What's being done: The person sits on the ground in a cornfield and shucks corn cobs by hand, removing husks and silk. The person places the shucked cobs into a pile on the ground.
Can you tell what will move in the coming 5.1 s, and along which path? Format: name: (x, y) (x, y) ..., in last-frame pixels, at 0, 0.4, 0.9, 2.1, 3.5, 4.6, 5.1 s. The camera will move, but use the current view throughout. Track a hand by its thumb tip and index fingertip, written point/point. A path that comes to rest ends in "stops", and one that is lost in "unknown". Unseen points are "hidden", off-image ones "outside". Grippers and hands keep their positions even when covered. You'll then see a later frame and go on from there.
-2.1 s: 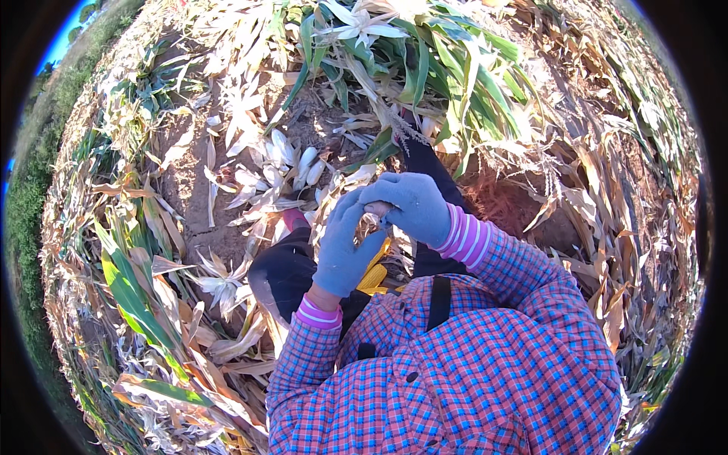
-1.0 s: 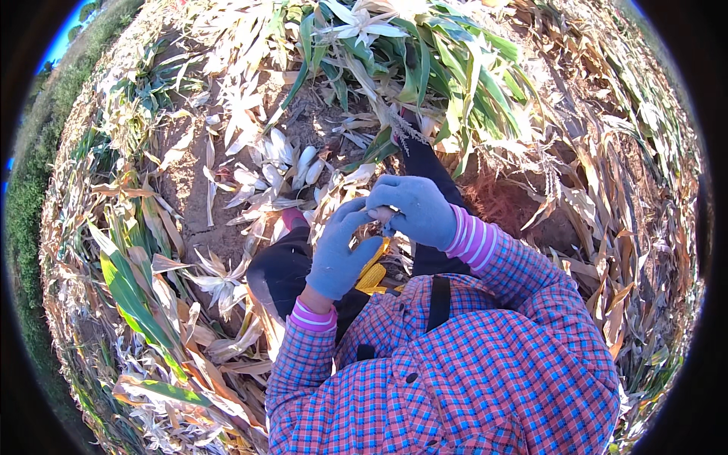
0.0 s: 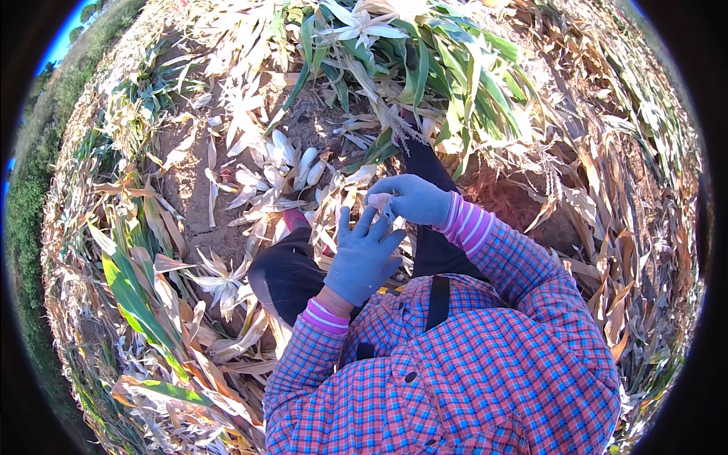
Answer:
left hand: (397, 260)/(404, 234) (396, 259)/(402, 234) (399, 263)/(408, 235) (371, 243)/(369, 221) (280, 196)/(307, 159) (333, 189)/(314, 176) (376, 262)/(366, 255)
right hand: (372, 200)/(368, 200) (385, 176)/(386, 178) (374, 219)/(372, 208) (371, 235)/(370, 228) (338, 247)/(339, 252) (341, 241)/(348, 235) (403, 211)/(401, 199)

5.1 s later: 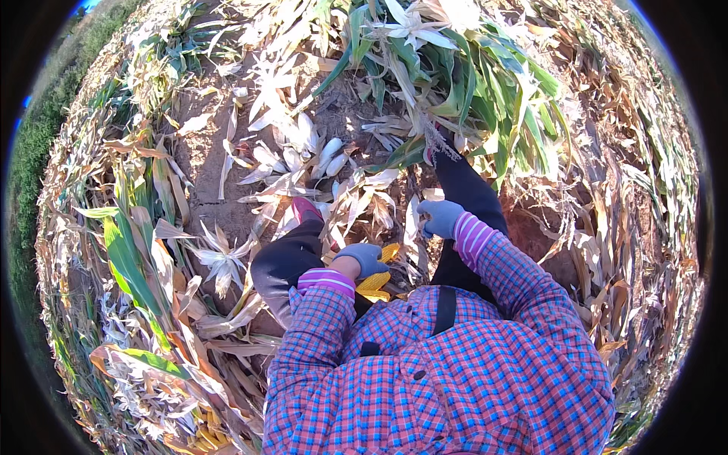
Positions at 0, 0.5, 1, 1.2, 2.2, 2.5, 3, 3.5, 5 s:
corn ear in pale husk: (293, 160) (293, 160) (293, 160) (293, 160) (293, 160) (293, 160) (293, 170) (254, 130) (334, 138)
left hand: (386, 270)/(376, 260) (342, 239)/(331, 241) (317, 208)/(312, 206) (322, 208)/(317, 202) (294, 199)/(292, 191) (293, 200)/(294, 189) (296, 187)/(285, 183) (211, 128)/(218, 123) (304, 108)/(325, 108)
right hand: (421, 224)/(420, 211) (403, 221)/(404, 219) (389, 222)/(387, 218) (387, 218)/(385, 215) (386, 214)/(381, 211) (385, 214)/(379, 212) (385, 216)/(382, 214) (399, 179)/(395, 178) (370, 142)/(368, 126)

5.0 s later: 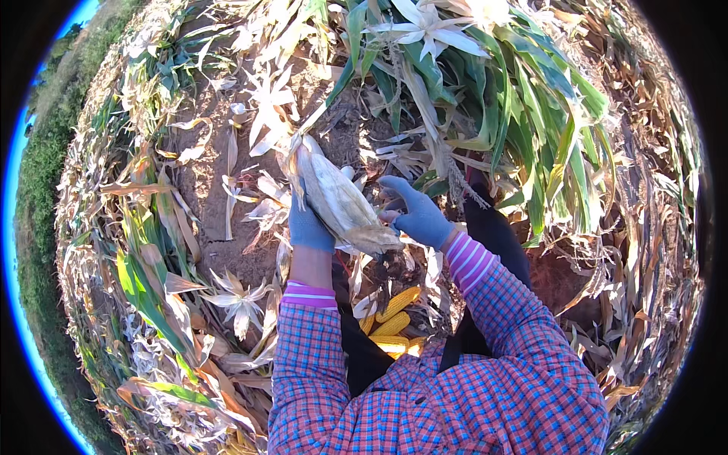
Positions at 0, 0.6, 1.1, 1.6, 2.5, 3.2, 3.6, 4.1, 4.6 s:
corn ear in pale husk: (338, 202) (274, 200) (408, 213) (370, 218) (374, 207) (365, 202) (353, 205) (319, 189) (358, 191)
left hand: (294, 175)/(323, 163) (246, 201)/(233, 189) (386, 246)/(398, 210) (375, 223)/(373, 205) (376, 227)/(362, 209) (368, 215)/(367, 202) (346, 202)/(351, 196) (314, 194)/(312, 189) (344, 199)/(341, 196)
right hand: (382, 211)/(380, 185) (374, 208)/(368, 227) (410, 171)/(385, 170) (378, 201)/(371, 164) (387, 185)/(392, 173) (397, 175)/(395, 181) (393, 191)/(390, 205) (370, 228)/(358, 232) (368, 207)/(369, 182)

